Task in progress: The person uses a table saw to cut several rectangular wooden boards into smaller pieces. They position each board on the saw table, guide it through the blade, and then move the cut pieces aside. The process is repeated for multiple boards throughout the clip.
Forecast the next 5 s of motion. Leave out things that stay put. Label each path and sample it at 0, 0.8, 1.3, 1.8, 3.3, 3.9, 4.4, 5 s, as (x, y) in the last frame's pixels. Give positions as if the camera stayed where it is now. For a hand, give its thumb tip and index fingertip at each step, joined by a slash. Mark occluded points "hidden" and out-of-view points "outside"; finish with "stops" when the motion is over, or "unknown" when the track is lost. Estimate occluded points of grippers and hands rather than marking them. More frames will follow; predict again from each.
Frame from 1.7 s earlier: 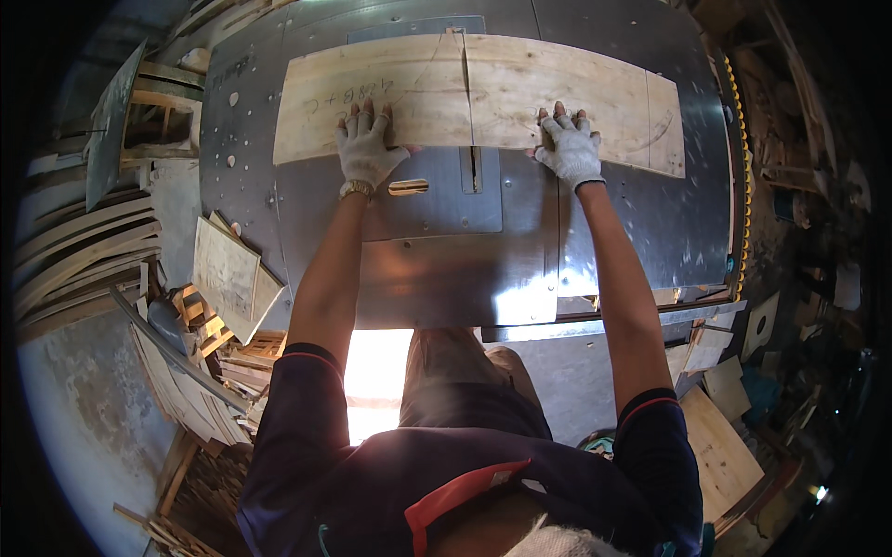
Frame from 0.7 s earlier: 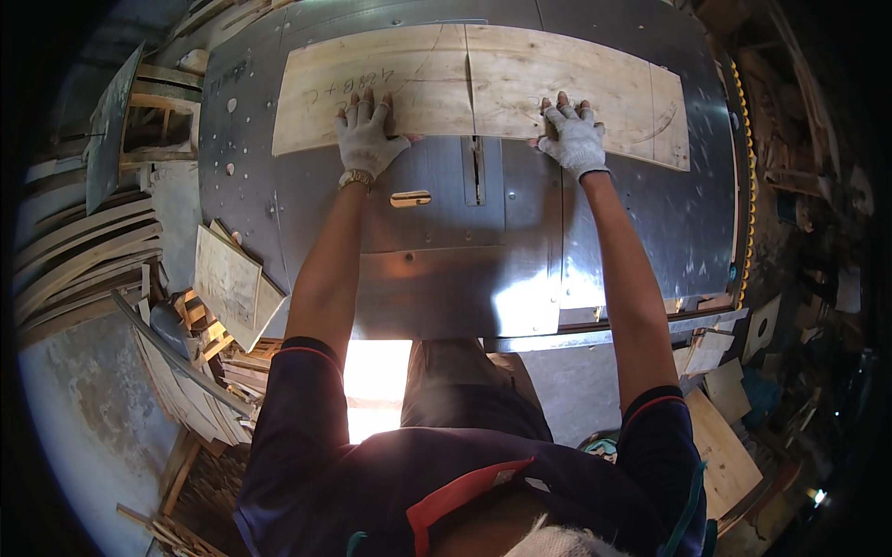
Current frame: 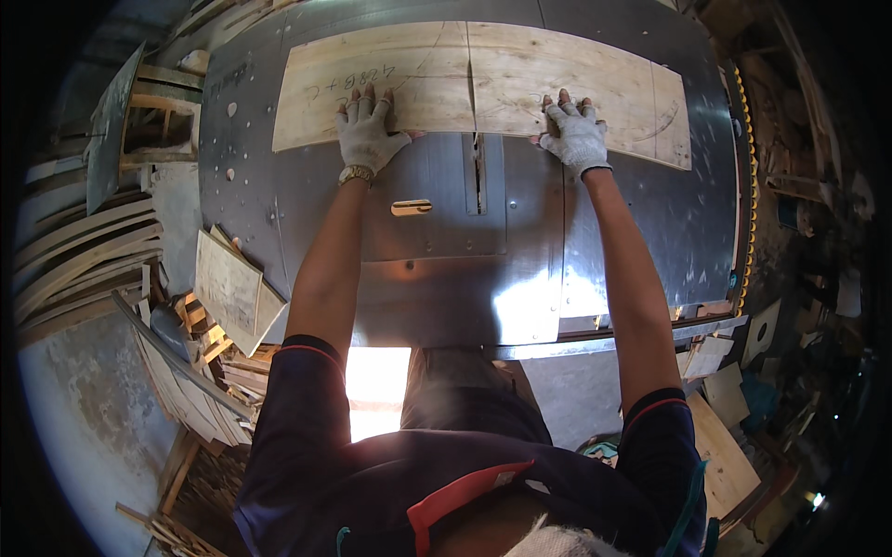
plywood panel marked 002 428B+C: (371, 84) (329, 68) (327, 99) (364, 218) (472, 242) (686, 416) (659, 322) (659, 322)
plywood panel with a dark curved streak: (580, 88) (610, 68) (612, 75) (650, 209) (673, 279) (662, 263) (645, 266) (452, 361)
left hand: (417, 135)/(387, 90) (342, 105)/(325, 71) (357, 39)/(347, 23) (419, 266)/(427, 243) (432, 385)/(424, 339) (578, 259)/(563, 268) (525, 248)/(527, 256) (297, 282)/(284, 282)
right hand: (536, 142)/(547, 102) (588, 106)/(602, 80) (575, 35)/(584, 23) (615, 182)/(614, 162) (553, 354)/(543, 332) (659, 497)/(660, 487) (667, 370)/(668, 370) (552, 322)/(577, 294)

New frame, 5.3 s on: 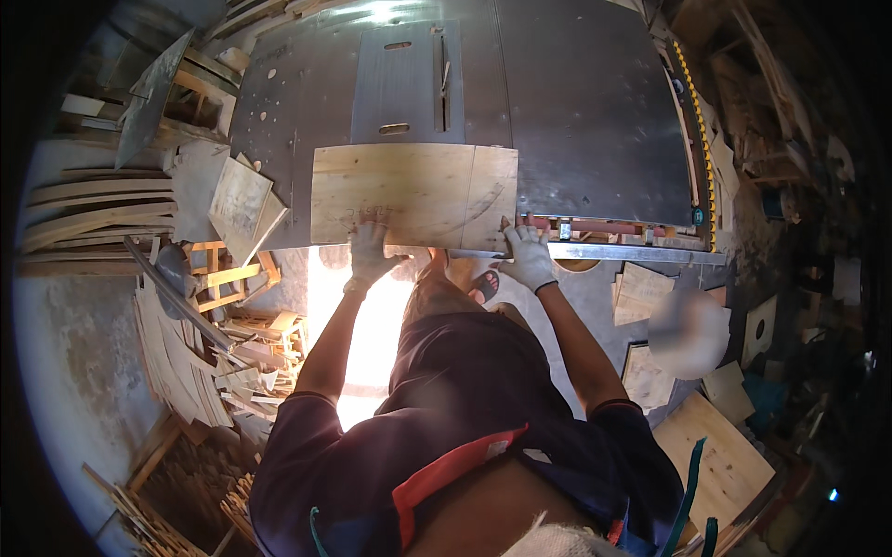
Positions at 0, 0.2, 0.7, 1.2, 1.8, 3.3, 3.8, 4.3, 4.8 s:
plywood panel with a dark curved streak: (414, 196) (398, 183) (386, 136) (383, 130) (384, 127) (387, 124) (384, 117) (384, 112) (384, 107)
left hand: (399, 255)/(375, 212) (409, 245)/(390, 205) (405, 196)/(380, 162) (406, 186)/(378, 156) (402, 182)/(377, 154) unknown
right hand: (494, 261)/(502, 217) (494, 239)/(496, 202) (484, 184)/(490, 156) (483, 176)/(489, 147) (483, 172)/(489, 146) (486, 165)/(488, 136) (487, 162)/(489, 133) (485, 159)/(488, 127) (482, 154)/(488, 124)

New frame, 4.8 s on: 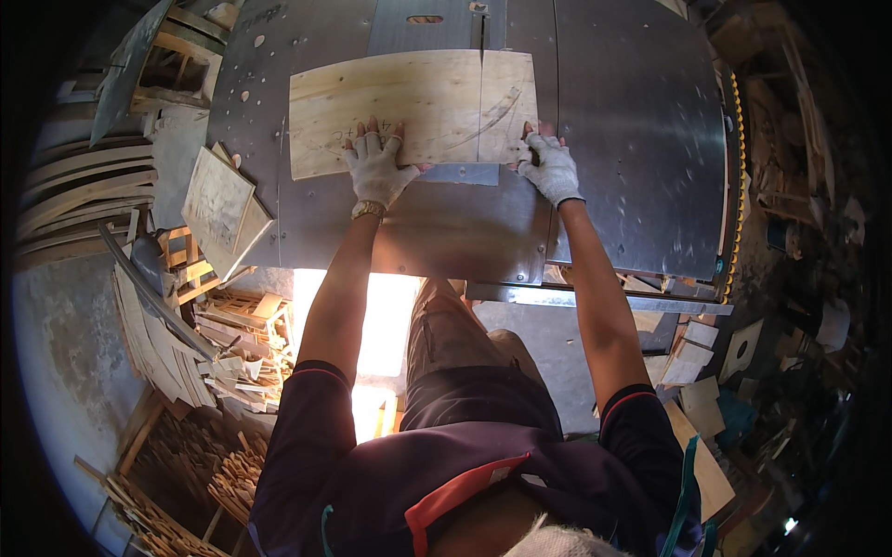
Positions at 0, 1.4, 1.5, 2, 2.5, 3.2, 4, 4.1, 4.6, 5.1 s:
plywood panel with a dark curved streak: (413, 109) (413, 90) (413, 88) (413, 81) (412, 74) (413, 65) (414, 56) (412, 55) (410, 48) (403, 45)
left hand: (426, 167)/(399, 126) (424, 148)/(399, 108) (424, 146)/(399, 106) (422, 138)/(399, 98) (418, 131)/(400, 92) (422, 123)/(400, 83) (424, 111)/(402, 74) (423, 109)/(402, 73) (425, 102)/(403, 67) (426, 97)/(404, 61)
right hand: (516, 166)/(527, 131) (514, 150)/(527, 118) (514, 147)/(527, 114) (515, 140)/(527, 107) (513, 133)/(526, 101) (514, 125)/(526, 96) (514, 114)/(526, 86) (514, 112)/(526, 85) unknown

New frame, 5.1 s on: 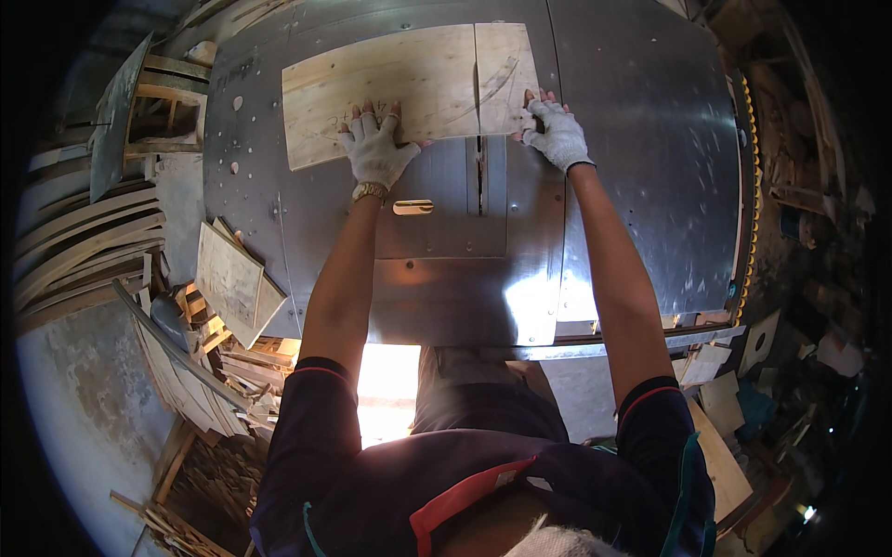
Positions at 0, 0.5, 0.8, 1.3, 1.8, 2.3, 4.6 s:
plywood panel with a dark curved streak: (390, 88) (379, 83) (334, 69) (348, 65) (302, 195) (282, 464) hidden
narrow plywood offcut: (506, 78) (507, 73) (585, 98) (604, 264) (594, 235) (279, 270) hidden
left hand: (422, 143)/(394, 105) (417, 134)/(390, 97) (345, 112)/(322, 88) (293, 88)/(307, 80) (269, 233)/(271, 216) (303, 496)/(295, 490) (382, 448)/(380, 432)
right hand: (517, 139)/(527, 103) (519, 130)/(530, 90) (588, 160)/(601, 123) (578, 305)/(610, 303) (579, 282)/(587, 271) (313, 283)/(320, 278) (459, 371)/(456, 353)

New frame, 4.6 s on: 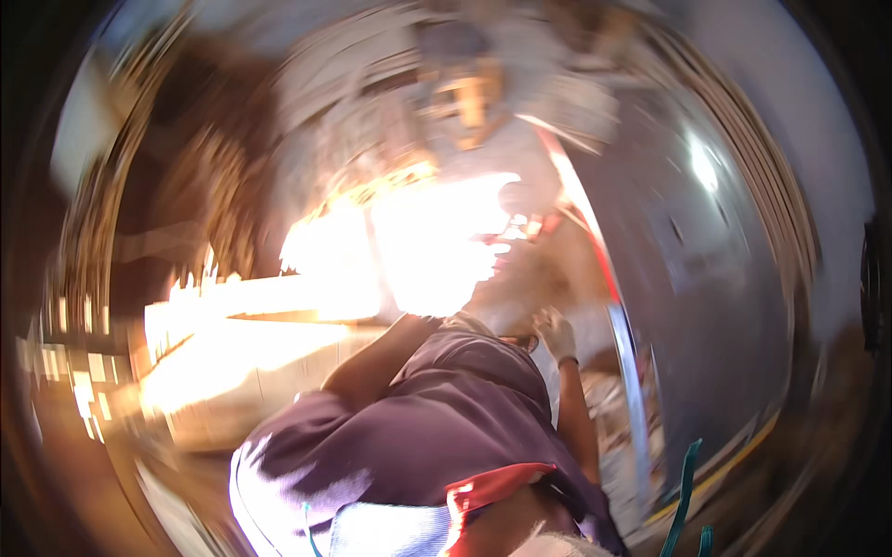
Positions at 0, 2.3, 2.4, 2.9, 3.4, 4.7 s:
long plywood board with marked cut lines: (251, 379) (254, 369) (247, 368) (281, 433) outside (618, 416)
left hand: (484, 253)/(494, 249) (214, 349)/(209, 362) (212, 348)/(207, 361) (260, 361)/(245, 355) (415, 531)/(395, 519) (530, 185)/(511, 181)
right hand: (535, 318)/(543, 311) (520, 459)/(522, 461) (511, 463)/(512, 464) (455, 504)/(453, 506) (435, 488)/(432, 483) (594, 508)/(596, 492)

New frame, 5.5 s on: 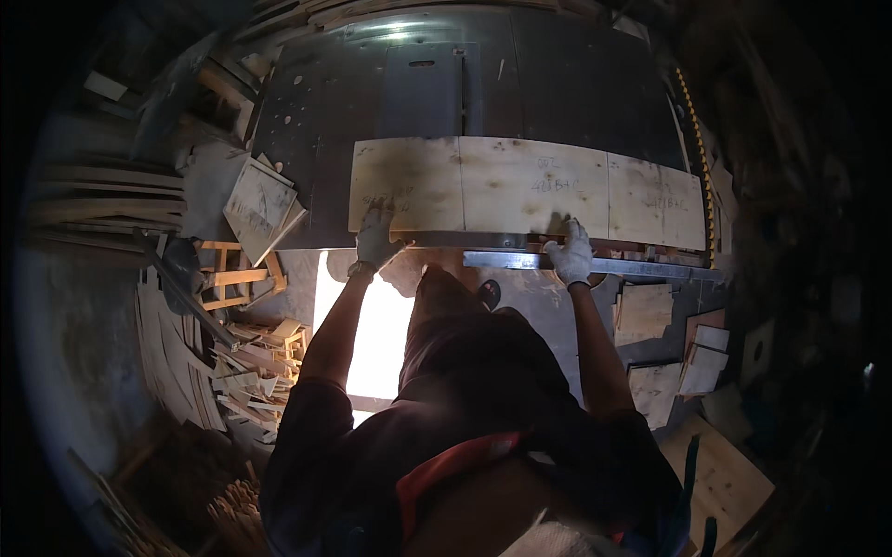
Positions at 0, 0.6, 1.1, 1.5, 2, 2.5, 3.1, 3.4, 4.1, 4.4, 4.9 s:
long plywood board with marked cut lines: (527, 188) (527, 171) (527, 182) (524, 155) (525, 146) (522, 141) (521, 136) stops
left hand: (407, 237)/(388, 196) (422, 212)/(403, 170) (415, 188)/(401, 150) (423, 202)/(403, 162) (420, 189)/(405, 154) (422, 181)/(406, 145) (422, 178)/(406, 141) (423, 178)/(407, 140) (424, 175)/(407, 137) stops
right hand: (550, 241)/(569, 219) (534, 227)/(549, 185) (544, 205)/(553, 163) (539, 207)/(549, 167) (538, 199)/(549, 159) unknown

